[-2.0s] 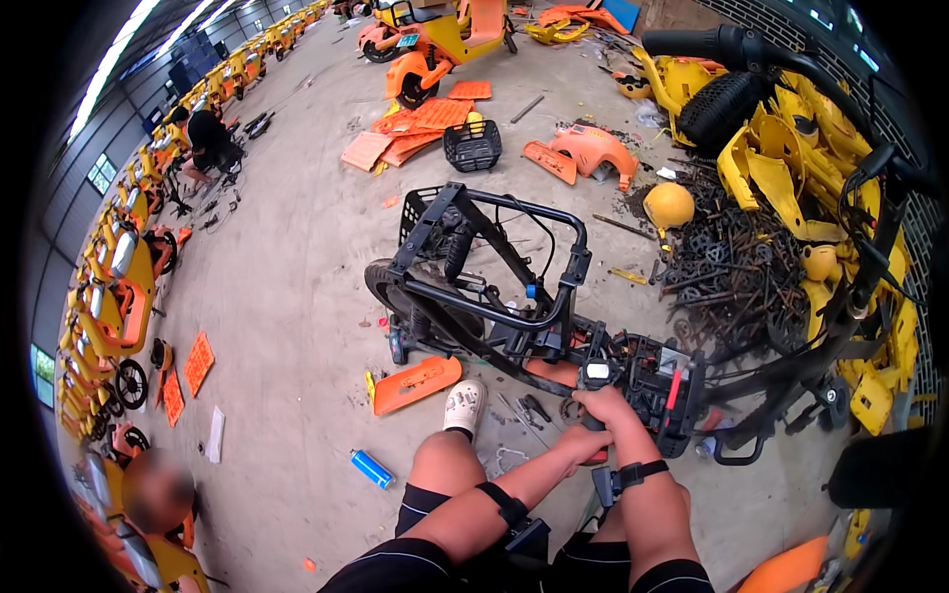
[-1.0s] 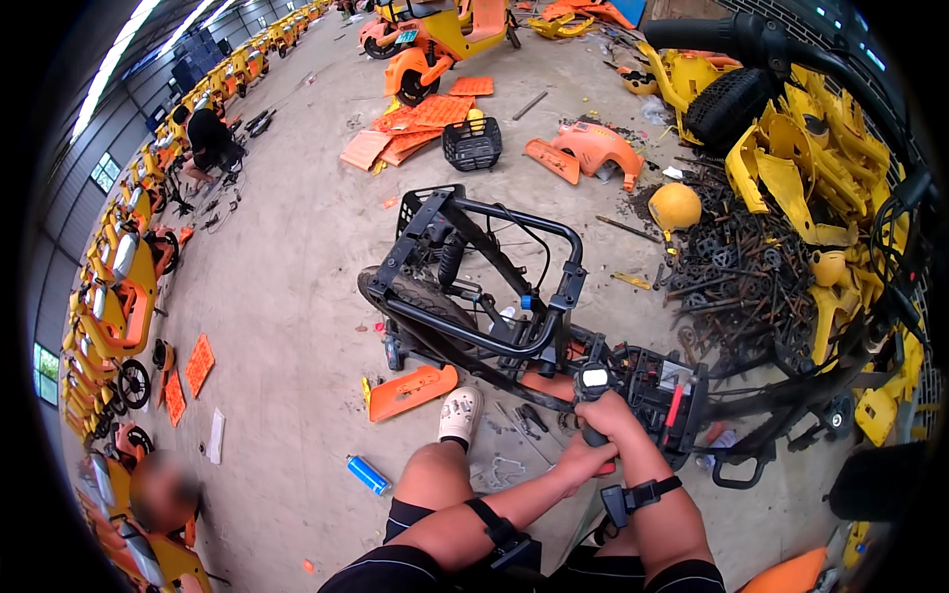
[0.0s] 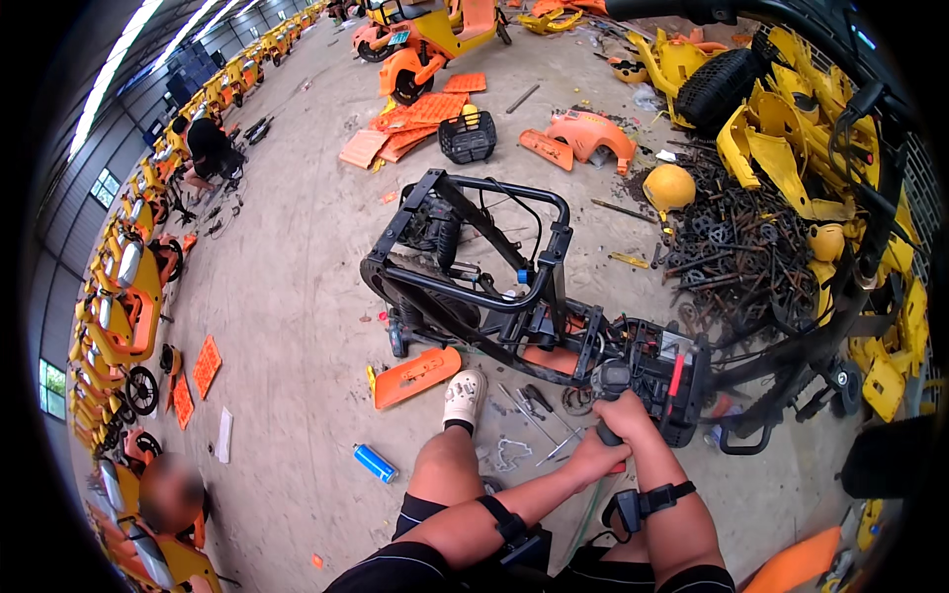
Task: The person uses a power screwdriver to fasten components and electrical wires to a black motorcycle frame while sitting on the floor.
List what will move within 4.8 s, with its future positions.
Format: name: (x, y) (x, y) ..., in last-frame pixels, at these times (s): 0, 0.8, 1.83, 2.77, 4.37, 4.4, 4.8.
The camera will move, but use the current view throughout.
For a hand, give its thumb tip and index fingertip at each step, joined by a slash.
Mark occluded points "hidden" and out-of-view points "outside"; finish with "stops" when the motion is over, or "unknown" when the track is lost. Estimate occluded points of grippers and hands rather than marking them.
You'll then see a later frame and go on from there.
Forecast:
grey and black power screwdriver: (611, 396) (595, 388) (614, 381) (609, 382) (604, 356) (596, 356) (607, 350)
left hand: (632, 446)/(619, 439) (609, 445)/(577, 419) (636, 437)/(614, 424) (636, 428)/(608, 418) (596, 350)/(582, 329) (596, 345)/(581, 325) (608, 346)/(598, 348)
right hand: (597, 406)/(604, 403) (579, 398)/(578, 402) (602, 384)/(598, 388) (598, 387)/(595, 388) (595, 387)/(604, 382) stops

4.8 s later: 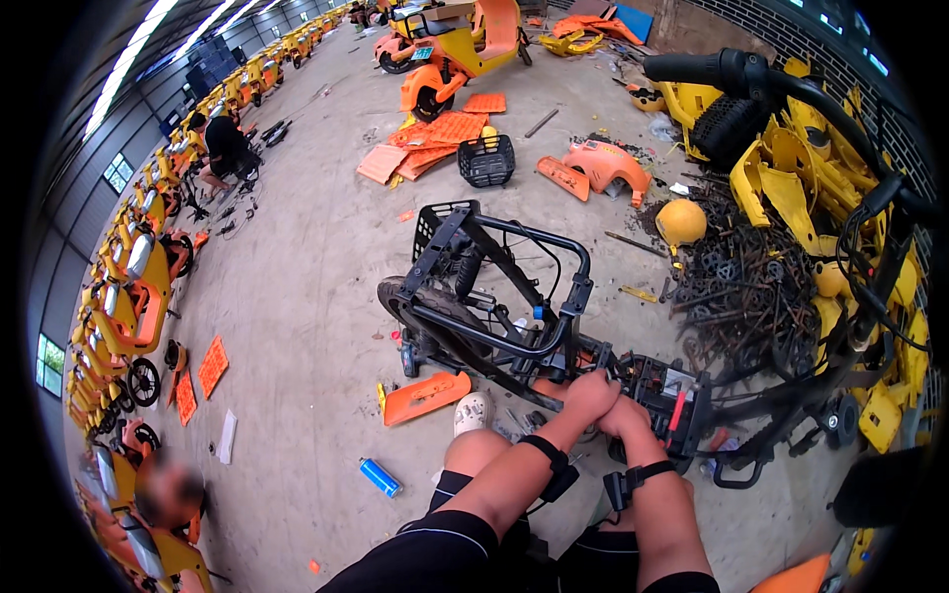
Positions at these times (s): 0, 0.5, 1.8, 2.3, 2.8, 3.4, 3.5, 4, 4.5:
grey and black power screwdriver: (612, 385) hidden hidden hidden (592, 385) (610, 405) stops
left hand: (613, 382)/(603, 383) (603, 369)/(596, 370) (608, 378)/(598, 380) (603, 377)/(594, 375) (594, 385)/(576, 372) (627, 442)/(635, 447) (628, 443)/(636, 447) (641, 450)/(613, 447) (639, 448)/(608, 448)

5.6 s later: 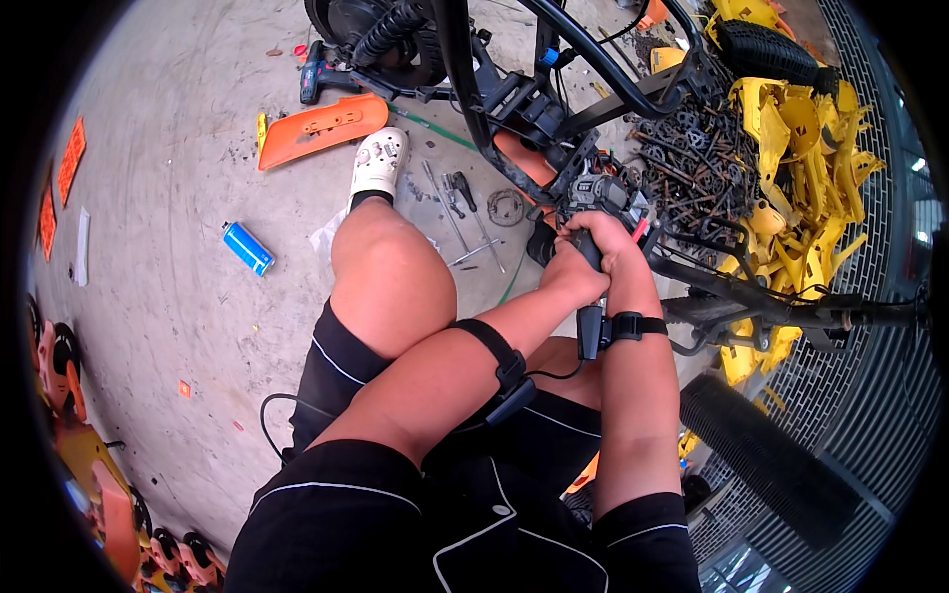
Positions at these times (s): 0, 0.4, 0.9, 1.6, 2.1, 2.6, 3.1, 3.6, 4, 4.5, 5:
grey and black power screwdriver: (592, 212) (592, 211) (591, 209) (589, 209) (587, 209) (590, 211) (583, 209) (581, 203) (570, 203) (577, 209) (578, 209)
left hand: (603, 280)/(561, 244) (604, 279)/(563, 246) (605, 279)/(564, 246) (606, 280)/(563, 248) (606, 280)/(561, 246) (605, 278)/(563, 248) (600, 267)/(592, 253) (584, 258)/(577, 260) (571, 258)/(562, 258) (572, 263)/(557, 256) (586, 264)/(536, 218)
right hand: (570, 222)/(564, 225) (571, 220)/(566, 224) (571, 221)/(567, 225) (571, 223)/(567, 225) (570, 222)/(567, 225) (569, 221)/(566, 224) (607, 208)/(606, 213) (571, 222)/(576, 215) (545, 220)/(544, 215) (554, 219)/(546, 222) (573, 206)/(559, 213)

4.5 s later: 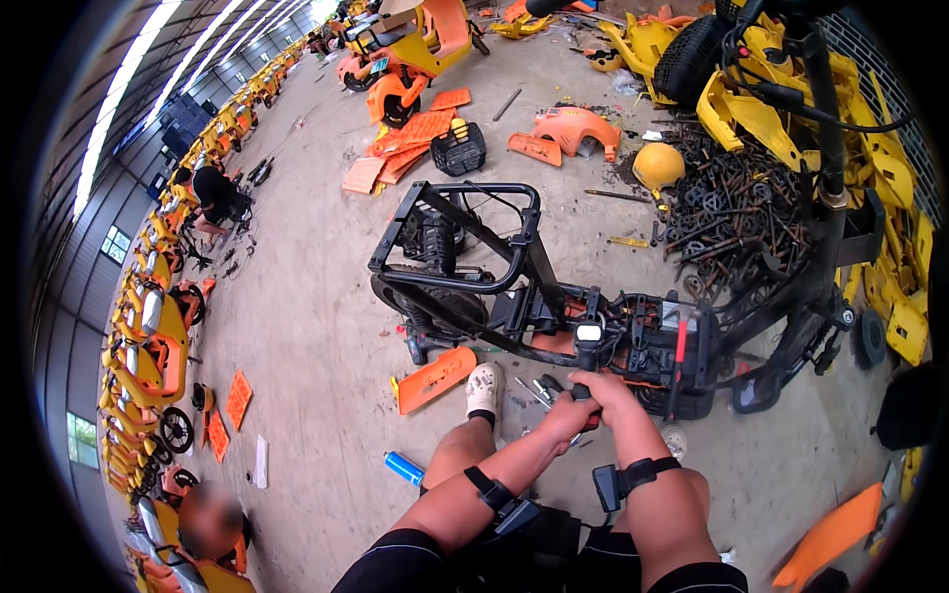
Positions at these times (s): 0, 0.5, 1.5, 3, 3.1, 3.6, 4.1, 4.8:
grey and black power screwdriver: (587, 356) (588, 356) (595, 355) (594, 356) (595, 355) (593, 356) (593, 357) (608, 359)
left hand: (602, 397)/(596, 398) (604, 392)/(569, 379) (592, 374)/(609, 401) (594, 374)/(611, 400) (594, 375)/(611, 400) (593, 375)/(609, 400) (595, 374)/(608, 401) (614, 389)/(606, 412)
right hand: (571, 374)/(573, 378) (581, 356)/(580, 367) (586, 362)/(585, 374) (587, 360)/(587, 372) (587, 360)/(585, 372) (586, 362)/(584, 371) (587, 362)/(586, 372) (603, 360)/(598, 365)

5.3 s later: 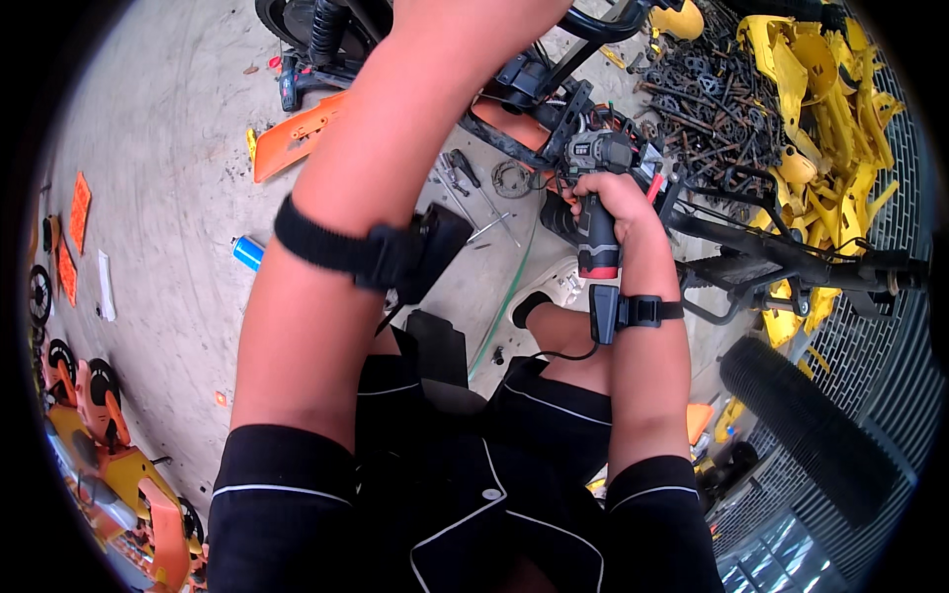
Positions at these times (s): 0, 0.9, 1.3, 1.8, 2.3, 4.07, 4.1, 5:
black motorcycle frame: (546, 92) (544, 103) stops

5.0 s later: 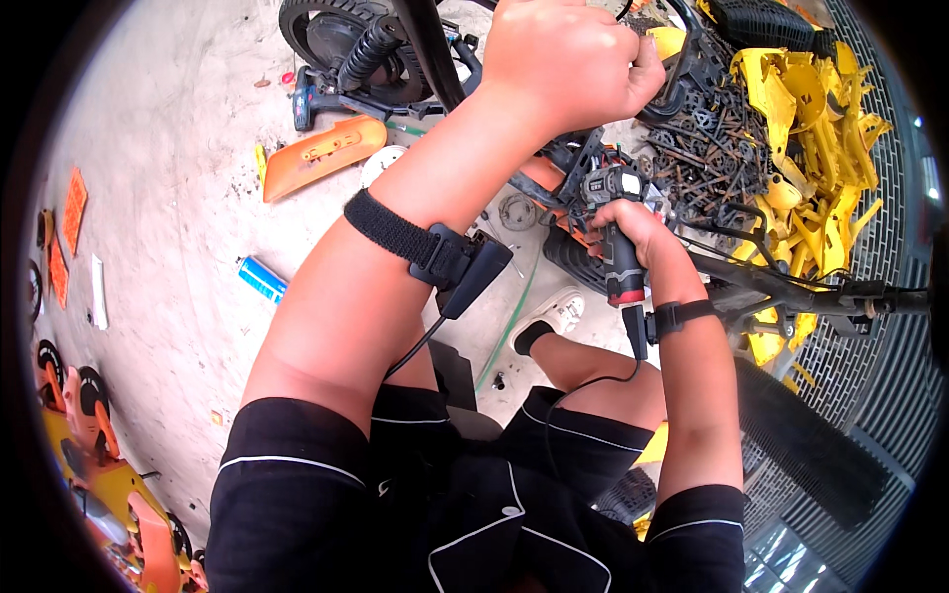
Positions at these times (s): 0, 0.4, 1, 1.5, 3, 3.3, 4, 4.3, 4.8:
grey and black power screwdriver: (617, 233) (612, 235) (589, 215) (564, 178) (586, 167) stops
black motorcycle frame: (572, 154) (613, 156) (644, 161) (630, 163) (620, 154) stops
left hand: (647, 43)/(613, 62) (628, 42)/(596, 59) (600, 47)/(567, 63) (603, 63)/(543, 62) (652, 61)/(608, 42) (650, 59)/(600, 45) (628, 70)/(593, 55) (627, 78)/(595, 58) (619, 81)/(592, 63)
right hand: (597, 222)/(592, 224) (592, 222)/(585, 222) (570, 213)/(569, 215) (552, 205)/(548, 197) (564, 200)/(565, 194) stops

